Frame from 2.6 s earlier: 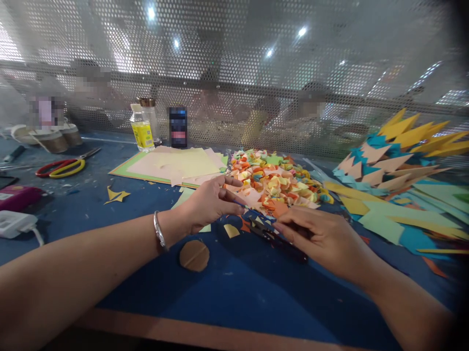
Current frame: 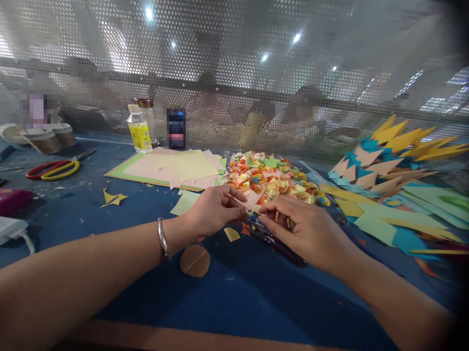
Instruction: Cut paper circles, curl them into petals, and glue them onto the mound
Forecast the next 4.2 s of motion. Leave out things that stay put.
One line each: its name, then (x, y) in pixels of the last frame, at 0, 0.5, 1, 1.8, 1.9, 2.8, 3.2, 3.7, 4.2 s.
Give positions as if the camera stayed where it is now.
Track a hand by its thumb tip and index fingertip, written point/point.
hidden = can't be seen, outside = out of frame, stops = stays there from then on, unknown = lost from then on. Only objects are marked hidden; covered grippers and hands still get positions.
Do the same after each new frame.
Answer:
yellow paper petal: (232, 234) (232, 234) (235, 232) (244, 214) (247, 214) (252, 211) (253, 212) (258, 213) (259, 213)
yellow paper petal: (251, 211) (249, 210) (249, 219) (249, 236) stops
left hand: (250, 213)/(246, 202) (248, 212)/(246, 201) (245, 238)/(244, 232) (236, 214)/(246, 214) (239, 214)/(250, 214) (246, 214)/(255, 210) (249, 213)/(259, 212) (255, 217)/(263, 213) (257, 213)/(257, 208)
right hand: (263, 217)/(262, 219) (256, 214)/(255, 216) (257, 225)/(256, 230) (256, 221)/(254, 226) (256, 219)/(255, 225) (258, 217)/(256, 222) (258, 219)/(256, 222) (260, 216)/(260, 220) (261, 215)/(258, 216)

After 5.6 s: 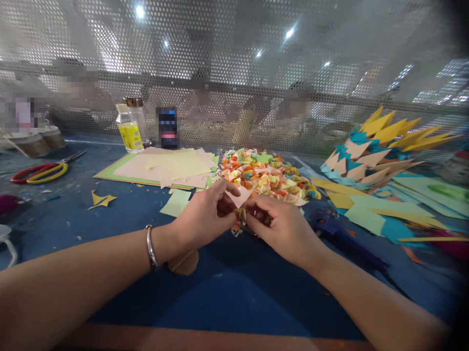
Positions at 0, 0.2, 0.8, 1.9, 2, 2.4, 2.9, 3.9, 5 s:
yellow paper petal: (243, 215) (241, 213) (238, 216) (242, 214) (242, 215) (242, 213) (245, 208) (246, 206) (245, 210)
left hand: (235, 216)/(238, 198) (232, 214)/(240, 198) (238, 214)/(236, 207) (241, 209)/(238, 199) (242, 212)/(239, 198) (240, 218)/(239, 196) (222, 202)/(229, 196) (231, 207)/(237, 205) (242, 219)/(239, 211)
right hand: (245, 216)/(244, 219) (245, 216)/(244, 219) (244, 220)/(240, 222) (244, 218)/(242, 217) (243, 218)/(243, 218) (245, 217)/(243, 215) (248, 211)/(248, 207) (249, 207)/(249, 204) (246, 212)/(246, 210)

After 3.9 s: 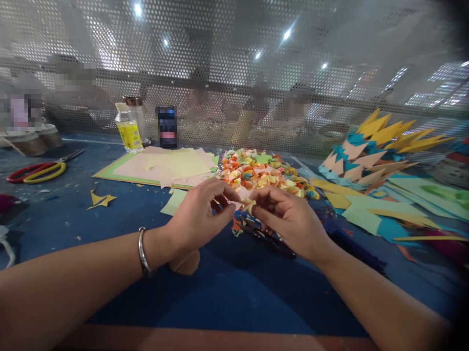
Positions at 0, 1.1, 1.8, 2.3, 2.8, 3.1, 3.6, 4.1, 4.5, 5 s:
yellow paper petal: (248, 206) (247, 210) (243, 212) (243, 212) (242, 212) (242, 214) (240, 222) stops
left hand: (234, 207)/(239, 205) (244, 219)/(241, 211) (235, 217)/(238, 216) (236, 216)/(237, 216) (236, 215)/(237, 216) (235, 215)/(235, 217) (233, 224)/(233, 223) stops
right hand: (251, 207)/(250, 204) (248, 211)/(247, 210) (244, 215)/(244, 215) (246, 217)/(245, 217) (247, 215)/(244, 217) (245, 216)/(243, 221) (245, 222)/(242, 228) stops

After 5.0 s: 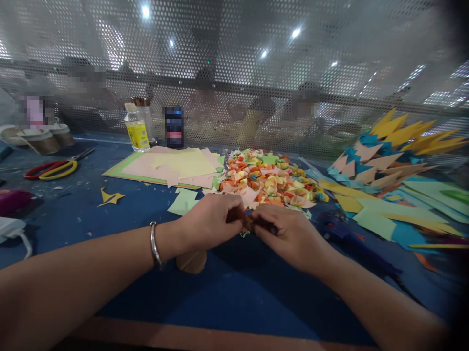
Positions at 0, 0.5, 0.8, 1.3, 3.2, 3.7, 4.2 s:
dark blue glue gun: (356, 243) (356, 243) (356, 243) (356, 243) hidden (349, 271) (347, 272)
left hand: (239, 224)/(243, 224) (242, 231)/(245, 234) (242, 225)/(246, 227) (244, 213)/(241, 212) (249, 220)/(247, 216) (252, 226)/(251, 222) (253, 227)/(251, 223)
right hand: (253, 224)/(250, 231) (258, 231)/(260, 241) (256, 225)/(256, 234) (310, 230)/(307, 222) unknown

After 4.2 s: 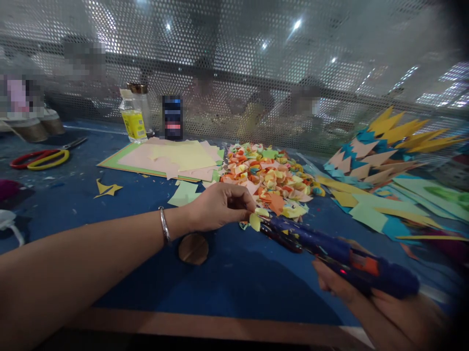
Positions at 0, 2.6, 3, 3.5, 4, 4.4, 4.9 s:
dark blue glue gun: (350, 260) (370, 236) (341, 232) (363, 236) stops
yellow paper petal: (254, 221) (249, 191) (250, 192) (246, 189) (251, 196) (257, 205) (259, 199)
yellow paper petal: (244, 225) (244, 225) (244, 225) (244, 224) (262, 203) stops
left hand: (256, 219)/(254, 215) (245, 194)/(240, 187) (246, 195)/(241, 188) (242, 193)/(237, 187) (244, 197)/(242, 193) (250, 203)/(249, 203) (244, 202)/(250, 204)
right hand: (326, 277)/(315, 272) (351, 237)/(354, 230) (346, 241)/(341, 225) (254, 223)/(248, 223) (271, 210)/(267, 210) (275, 209)/(271, 207) (271, 210)/(266, 208)

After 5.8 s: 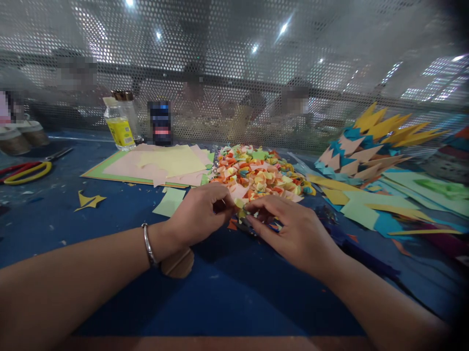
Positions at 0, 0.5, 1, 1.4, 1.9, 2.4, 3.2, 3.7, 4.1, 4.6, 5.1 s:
yellow paper petal: (243, 213) (247, 209) (248, 212) (248, 213) (246, 210) (246, 203) (246, 215) stops
left hand: (229, 211)/(233, 212) (232, 207)/(237, 210) (233, 209)/(238, 213) (231, 210)/(237, 214) (231, 209)/(236, 211) (234, 203)/(230, 203) (232, 210)/(239, 214) (231, 212)/(239, 216) (232, 213)/(237, 216) (231, 210)/(235, 212) (231, 211)/(238, 215)
right hand: (253, 217)/(249, 214) (252, 208)/(250, 200) (251, 214)/(253, 211) (248, 215)/(252, 214) (249, 209)/(249, 209) (250, 205)/(250, 208) (250, 207)/(250, 209) (247, 213)/(248, 212) (249, 210)/(251, 212) (250, 209)/(251, 210) (249, 213)/(253, 212)

